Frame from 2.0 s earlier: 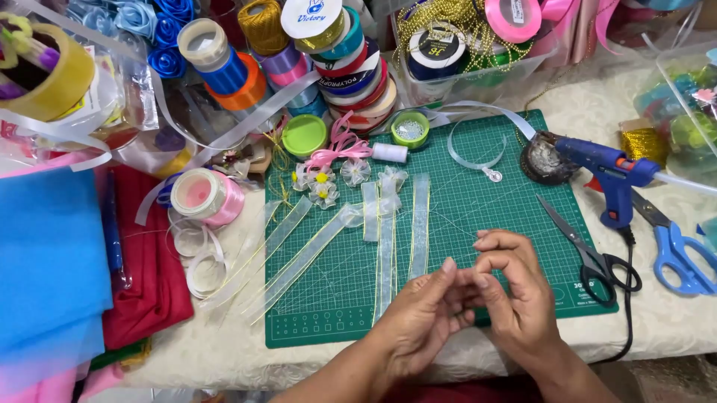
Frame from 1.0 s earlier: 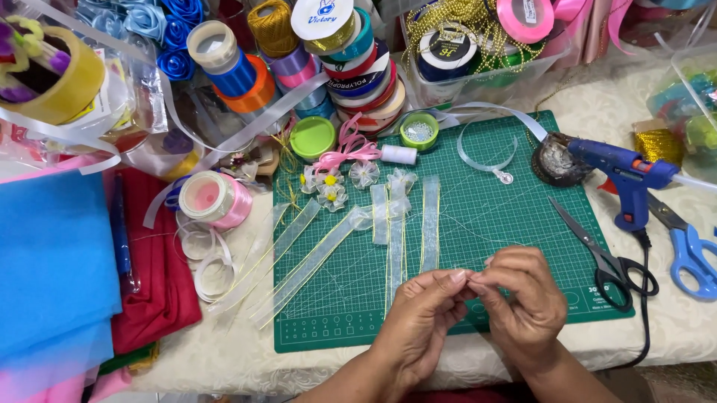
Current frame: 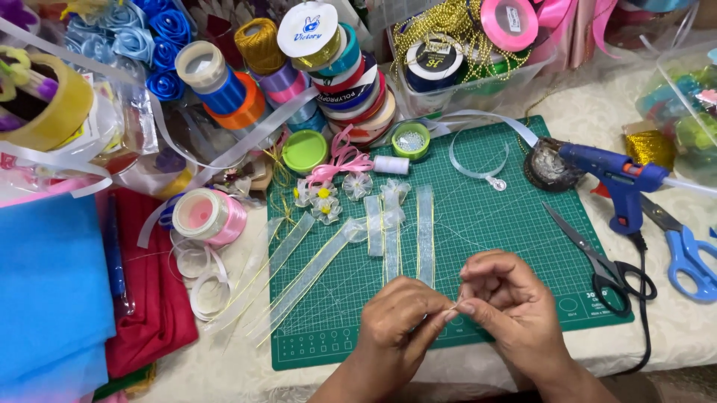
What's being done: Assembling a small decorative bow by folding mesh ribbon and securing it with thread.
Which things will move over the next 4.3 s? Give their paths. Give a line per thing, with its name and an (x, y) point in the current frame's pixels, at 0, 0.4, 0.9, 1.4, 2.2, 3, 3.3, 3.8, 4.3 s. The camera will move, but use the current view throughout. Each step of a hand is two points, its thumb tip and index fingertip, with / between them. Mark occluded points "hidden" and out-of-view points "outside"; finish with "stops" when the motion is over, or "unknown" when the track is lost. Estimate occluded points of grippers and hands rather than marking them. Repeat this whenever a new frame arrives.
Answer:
needle with white thread: (470, 242) (470, 243) (472, 243) (477, 246) (484, 264) (552, 230) stops
left hand: (454, 311)/(453, 311) (447, 305)/(448, 304) (465, 314)/(451, 279) (458, 313)/(460, 305) (429, 300)/(429, 307) (352, 216)/(351, 214) (358, 209)/(355, 206) (360, 203)/(352, 191) (339, 230)/(324, 202)
right hand: (464, 301)/(470, 276) (457, 298)/(450, 291) (457, 294)/(450, 297) (462, 303)/(458, 314) (482, 305)/(481, 297) (403, 215)/(414, 206) (399, 214)/(401, 211) (399, 223)/(395, 214) (402, 222)/(400, 210)

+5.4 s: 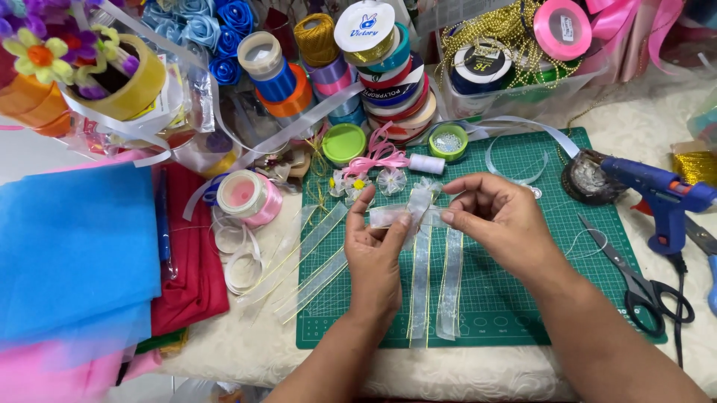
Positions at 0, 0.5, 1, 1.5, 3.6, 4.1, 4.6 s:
sheer white mesh ribbon bow: (410, 217) (438, 199) (431, 203) (435, 206) (412, 192) (410, 193) (416, 195)
needle with white thread: (587, 240) (587, 240) (587, 240) (587, 240) hidden hidden (516, 307)
left hand: (408, 222)/(373, 193) (439, 206)/(396, 160) (426, 204)/(400, 167) (442, 213)/(404, 158) (411, 192)/(370, 146) (410, 192)/(367, 146) (415, 198)/(380, 149)
right hand: (446, 220)/(444, 190) (449, 204)/(449, 193) (436, 219)/(438, 198) (445, 208)/(442, 200) unknown

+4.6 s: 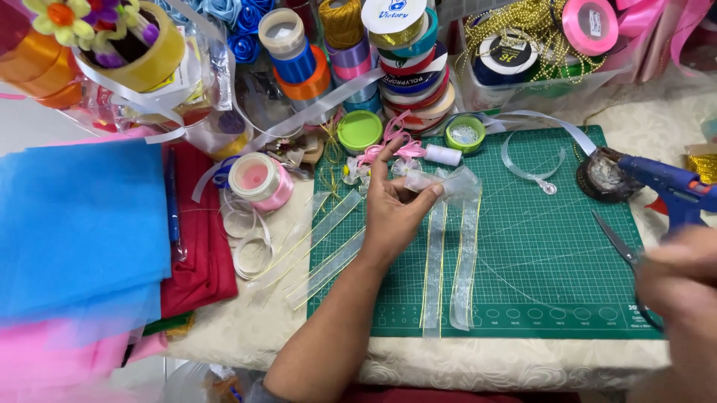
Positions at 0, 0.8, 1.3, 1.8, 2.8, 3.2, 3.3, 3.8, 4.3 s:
sheer white mesh ribbon bow: (443, 185) (468, 219) (462, 222) (461, 213) (458, 204) stops
needle with white thread: (538, 300) (513, 278) stops
left hand: (440, 188)/(404, 137) (463, 219)/(448, 157) (460, 222)/(452, 159) (458, 212)/(438, 154) (457, 207)/(426, 149) (457, 209)/(422, 151) stops
right hand: (653, 262)/(646, 248) (502, 208)/(495, 195) (470, 223)/(472, 225) (468, 219)/(469, 225) (465, 208)/(462, 208) (463, 205)/(462, 208) (464, 205)/(463, 208) (458, 211)/(457, 214) (456, 208)/(458, 211)

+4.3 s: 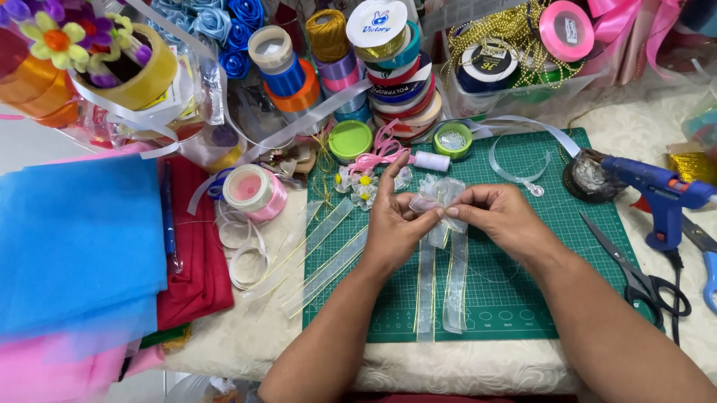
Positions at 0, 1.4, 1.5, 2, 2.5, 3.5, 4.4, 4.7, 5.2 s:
sheer white mesh ribbon bow: (443, 208) (443, 211) (443, 211) (444, 209) (450, 210) (458, 232) (457, 239) stops
left hand: (440, 215)/(405, 156) (443, 218)/(408, 159) (443, 219)/(408, 160) (444, 219)/(413, 158) (449, 223)/(422, 154) (459, 251)/(444, 171) (454, 244)/(449, 230) (454, 242)/(449, 228) (453, 234)/(452, 224)
right hand: (444, 212)/(446, 215) (444, 215)/(438, 214) (444, 217)/(439, 216) (441, 218)/(443, 216) (450, 220)/(445, 206) (456, 234)/(449, 203) (455, 240)/(448, 210) stops

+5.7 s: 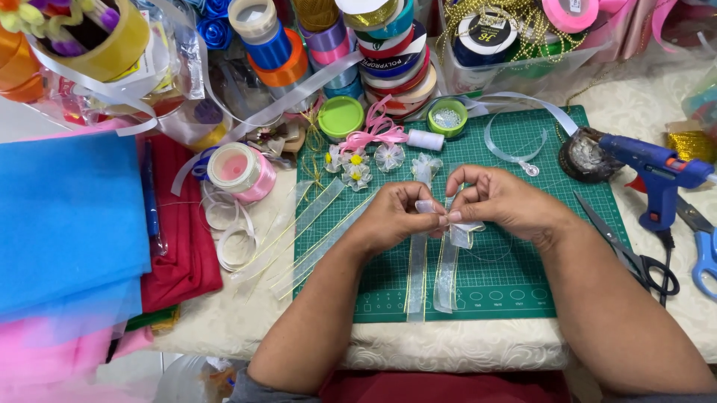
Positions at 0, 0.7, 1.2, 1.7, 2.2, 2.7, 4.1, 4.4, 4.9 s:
sheer white mesh ribbon bow: (450, 222) (436, 204) (439, 205) (440, 197) (426, 180) (423, 176) stops
needle with white thread: (491, 259) (491, 259) (491, 259) (491, 259) (495, 257) (494, 257) (413, 192) stops
left hand: (445, 223)/(440, 214) (435, 206)/(429, 200) (438, 211)/(435, 203) (431, 198)/(414, 198) (419, 184)/(410, 184) (417, 180)/(403, 160) stops
right hand: (447, 221)/(444, 197) (442, 209)/(438, 194) (448, 211)/(445, 198) (492, 159)/(489, 133) (508, 221)/(508, 217) (517, 223)/(519, 229) (430, 191)/(423, 183) stops

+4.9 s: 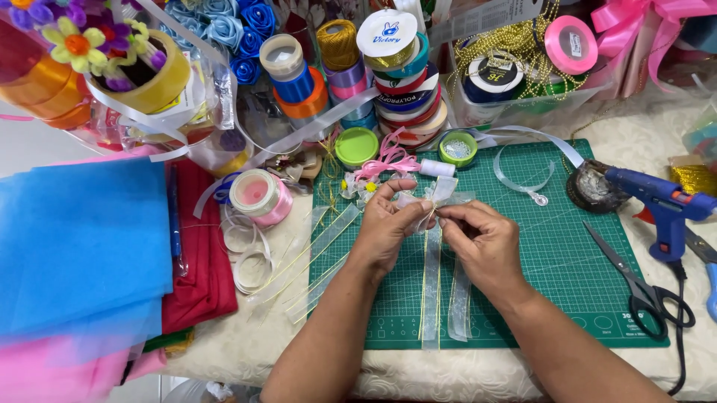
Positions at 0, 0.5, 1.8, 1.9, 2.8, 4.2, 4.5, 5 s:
sheer white mesh ribbon bow: (436, 204) (436, 204) (439, 205) (439, 206) (440, 205) (440, 208) (452, 227) (462, 249)
left hand: (430, 205)/(415, 186) (432, 207)/(417, 188) (432, 210)/(421, 191) (433, 209)/(419, 190) (438, 207)/(414, 181) (442, 213)/(418, 184) (444, 230)/(425, 186) (453, 252)/(442, 197)
right hand: (444, 219)/(436, 210) (444, 219)/(437, 210) (445, 217)/(441, 215) (445, 216)/(442, 215) (448, 217)/(441, 210) (447, 213)/(463, 210) (476, 191)/(461, 191) (454, 237)/(452, 242)

